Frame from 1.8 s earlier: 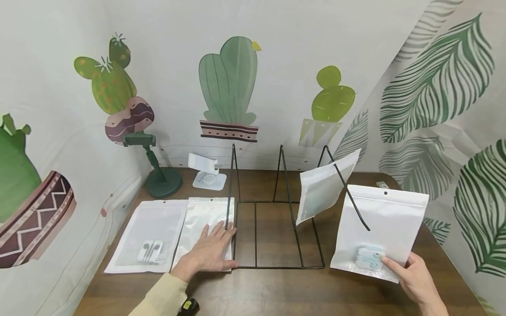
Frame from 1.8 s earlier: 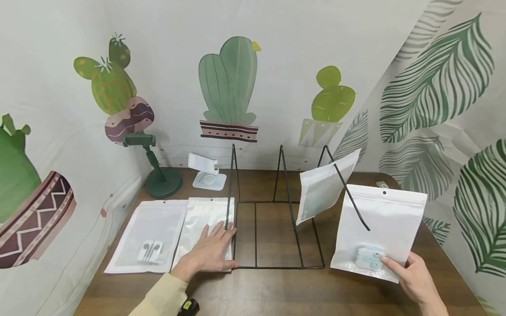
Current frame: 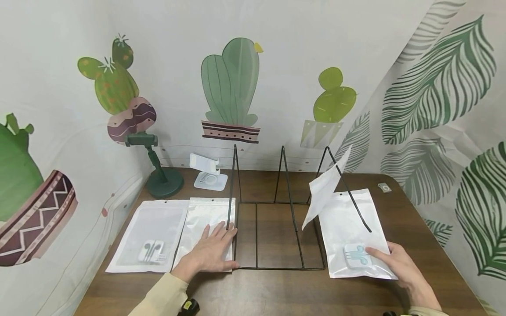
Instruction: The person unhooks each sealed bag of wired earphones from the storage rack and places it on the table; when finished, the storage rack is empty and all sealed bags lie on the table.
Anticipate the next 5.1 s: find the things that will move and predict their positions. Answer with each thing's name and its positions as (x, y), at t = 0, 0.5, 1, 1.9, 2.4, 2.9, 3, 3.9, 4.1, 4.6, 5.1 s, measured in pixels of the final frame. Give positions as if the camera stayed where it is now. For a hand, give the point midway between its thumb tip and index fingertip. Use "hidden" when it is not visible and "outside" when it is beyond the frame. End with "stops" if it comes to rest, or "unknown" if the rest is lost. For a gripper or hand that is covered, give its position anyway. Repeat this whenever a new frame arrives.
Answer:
right hand: (369, 249) (369, 249) (368, 249) (369, 249) (372, 251) (374, 246) (373, 243) (362, 223) (360, 220) (359, 210) (354, 202)

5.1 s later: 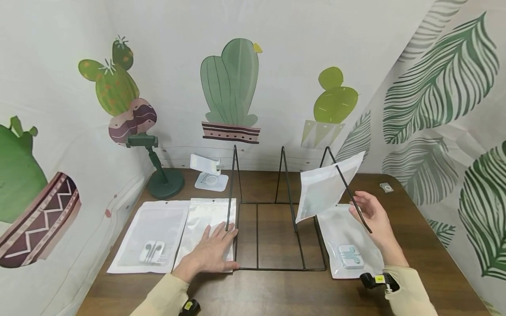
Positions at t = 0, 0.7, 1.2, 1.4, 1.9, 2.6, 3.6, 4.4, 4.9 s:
wide white sealed bag of mint earphones: (327, 188) (328, 187) (327, 188) (327, 188) (328, 186) (332, 190) (337, 198) (341, 203) (346, 210)
right hand: (355, 202) (348, 194) (344, 197) (345, 201) (343, 204) (347, 206) (352, 213) (357, 220) (360, 224)

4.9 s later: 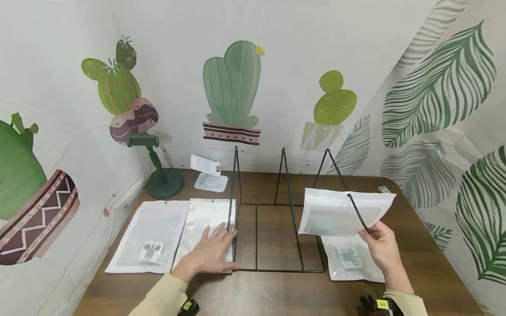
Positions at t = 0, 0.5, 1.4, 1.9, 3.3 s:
wide white sealed bag of mint earphones: (345, 212) (346, 217) (351, 222) (355, 228) (362, 242)
right hand: (358, 226) (360, 229) (366, 238) (370, 243) (378, 252)

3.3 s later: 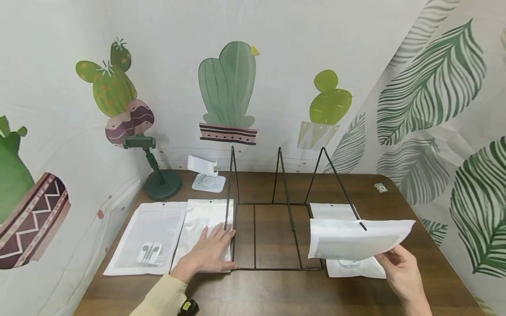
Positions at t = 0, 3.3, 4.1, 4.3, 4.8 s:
wide white sealed bag of mint earphones: (358, 239) (407, 246) (418, 243) (419, 244) (425, 243)
right hand: (374, 248) (427, 265) (443, 265) (444, 264) (452, 265)

